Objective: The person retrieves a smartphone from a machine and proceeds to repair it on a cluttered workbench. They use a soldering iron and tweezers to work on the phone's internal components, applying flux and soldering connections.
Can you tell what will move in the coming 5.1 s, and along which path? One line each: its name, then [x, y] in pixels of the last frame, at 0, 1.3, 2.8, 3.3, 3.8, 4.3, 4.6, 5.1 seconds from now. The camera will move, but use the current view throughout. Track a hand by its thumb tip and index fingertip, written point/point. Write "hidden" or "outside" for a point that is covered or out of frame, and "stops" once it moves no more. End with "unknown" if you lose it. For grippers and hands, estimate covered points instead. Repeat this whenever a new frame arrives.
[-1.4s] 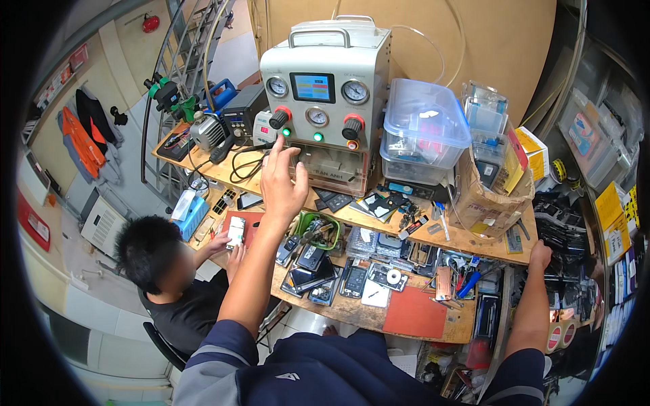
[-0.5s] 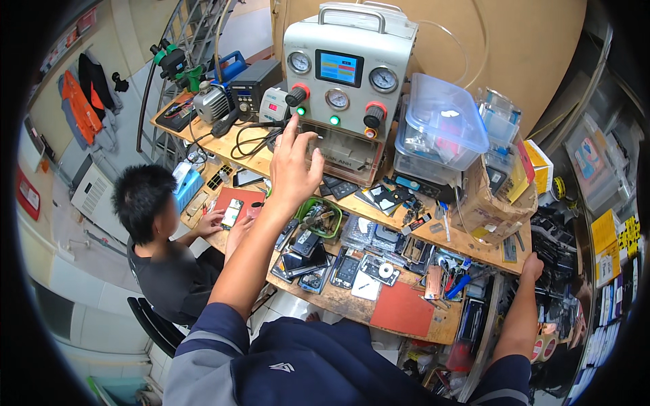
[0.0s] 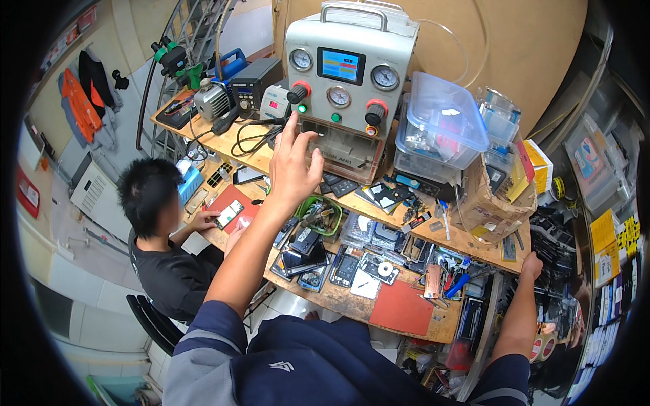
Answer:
transparent machine door with brown frame: [345, 154] [345, 154] [329, 148] [320, 140] [320, 137] [315, 134] stops
left hand: [316, 152]/[313, 136] [372, 165]/[353, 134] [386, 154]/[364, 123] [380, 152]/[346, 120] stops

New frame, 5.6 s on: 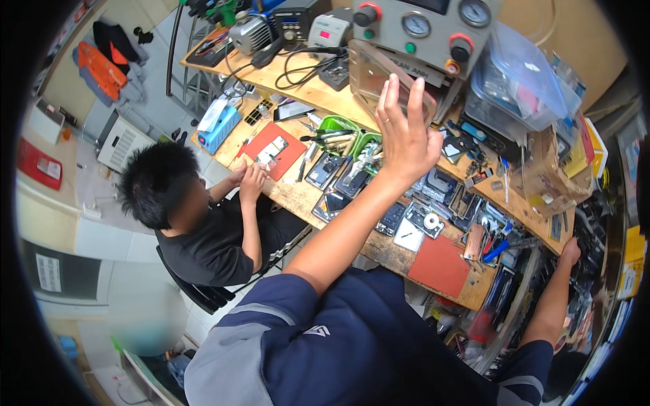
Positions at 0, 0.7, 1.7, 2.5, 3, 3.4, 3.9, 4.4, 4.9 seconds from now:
transparent machine door with brown frame: [384, 81] [333, 85] [313, 87] stops
red padded machine tray: hidden [393, 91] [395, 102] [405, 95] [423, 102] stops
left hand: [425, 126]/[418, 79] [332, 135]/[322, 86] [361, 108]/[345, 94] [376, 87]/[371, 79] [401, 69]/[408, 69] [403, 71]/[411, 71] [402, 72]/[410, 72] [403, 75]/[408, 76] [399, 90]/[403, 93]

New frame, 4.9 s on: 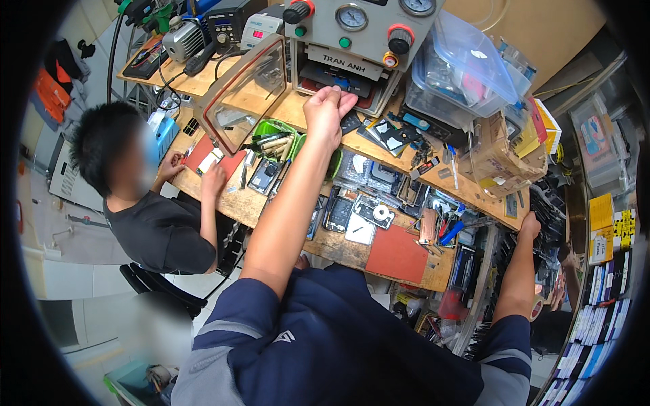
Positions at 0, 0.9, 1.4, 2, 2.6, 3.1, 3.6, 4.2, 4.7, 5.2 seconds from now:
black rubber sheet: [333, 80] [319, 91] [329, 91] [347, 99] [346, 114] [325, 120] [323, 115] [361, 93] [313, 81] [341, 81]
smartphone screen assembly with flex cables: [342, 80] [342, 99] [356, 95] [372, 90] [369, 81] [363, 83] [410, 94] [431, 211] [420, 219] [392, 211]
left hand: [335, 86]/[341, 88] [319, 105]/[321, 98] [339, 107]/[339, 95] [350, 106]/[352, 88] [327, 125]/[330, 121] [300, 135]/[302, 135] [294, 136]/[298, 137] [304, 57]/[326, 39] [319, 36]/[334, 28] [353, 112]/[355, 86]
right hand: [531, 211]/[528, 221] [334, 121]/[347, 80] [341, 112]/[348, 92] [353, 104]/[357, 87] [370, 82]/[377, 78] [373, 82]/[381, 77] [431, 99]/[437, 86] [456, 223]/[460, 219] [450, 230]/[450, 224] [429, 224]/[430, 217]

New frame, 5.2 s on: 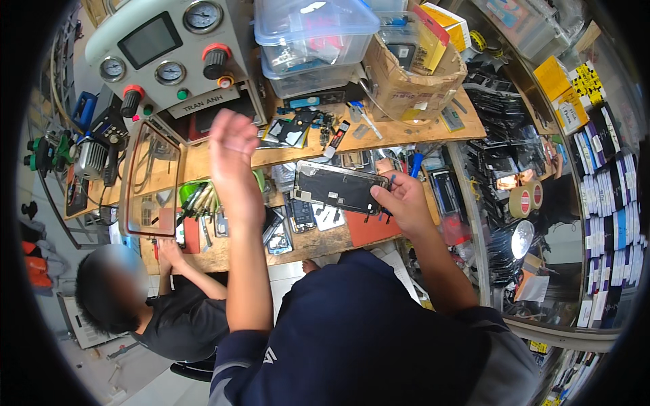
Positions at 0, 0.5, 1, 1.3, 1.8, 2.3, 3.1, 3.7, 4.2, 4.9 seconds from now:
transparent machine door with brown frame: [152, 180] [152, 180] [149, 182] [172, 149] [206, 114] [211, 114] stops
smartphone screen assembly with flex cables: [339, 188] [316, 211] [344, 198] [366, 199] [360, 210] [381, 212] [378, 220] [378, 220] [378, 220] [372, 216]
left hand: [231, 142]/[226, 113] [261, 193]/[256, 185] [135, 219]/[126, 215] [192, 177]/[178, 180] [251, 128]/[238, 111] [297, 266]/[296, 262] [333, 299]/[329, 298] [339, 277]/[334, 268] [343, 271]/[340, 264] [381, 264]/[379, 262]
right hand: [371, 188]/[369, 181] [352, 211]/[351, 201] [373, 203]/[370, 193] [388, 203]/[386, 192] [398, 218]/[394, 204] [394, 217]/[395, 213] [399, 266]/[396, 258] [353, 274]/[353, 273] [344, 259]/[340, 256] [380, 227]/[381, 209]

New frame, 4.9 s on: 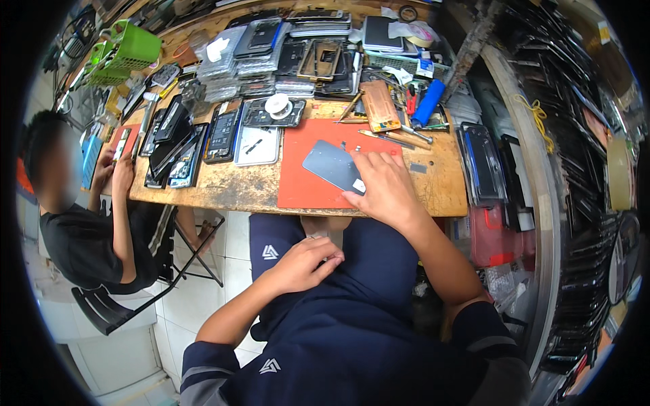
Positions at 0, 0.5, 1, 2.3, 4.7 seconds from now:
smartphone screen assembly with flex cables: [336, 166] [341, 151] [322, 163] [331, 159] [331, 159]
left hand: [337, 264]/[337, 260] [295, 207]/[296, 197] [296, 160]/[291, 148] unknown
right hand: [350, 191]/[356, 155] [371, 174]/[349, 159] [371, 132]/[391, 114] [440, 127]/[444, 117] [392, 123]/[402, 108]

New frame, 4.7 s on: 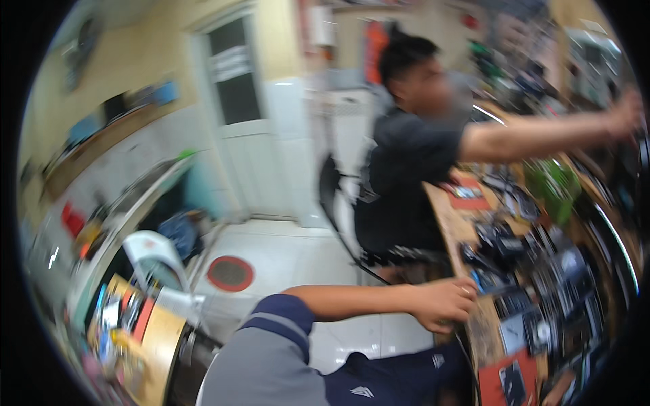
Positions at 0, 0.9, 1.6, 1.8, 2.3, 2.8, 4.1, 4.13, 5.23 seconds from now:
left hand: [448, 331]/[453, 319] [487, 371]/[524, 363] [486, 358]/[518, 361] [487, 370]/[495, 370] [521, 363]/[525, 364] [494, 346]/[496, 346] [388, 321]/[387, 318] [390, 322]/[389, 318] [530, 314]/[533, 311]
right hand: [541, 405]/[552, 404] outside outside outside outside outside [432, 404]/[461, 388] [428, 405]/[454, 390] outside

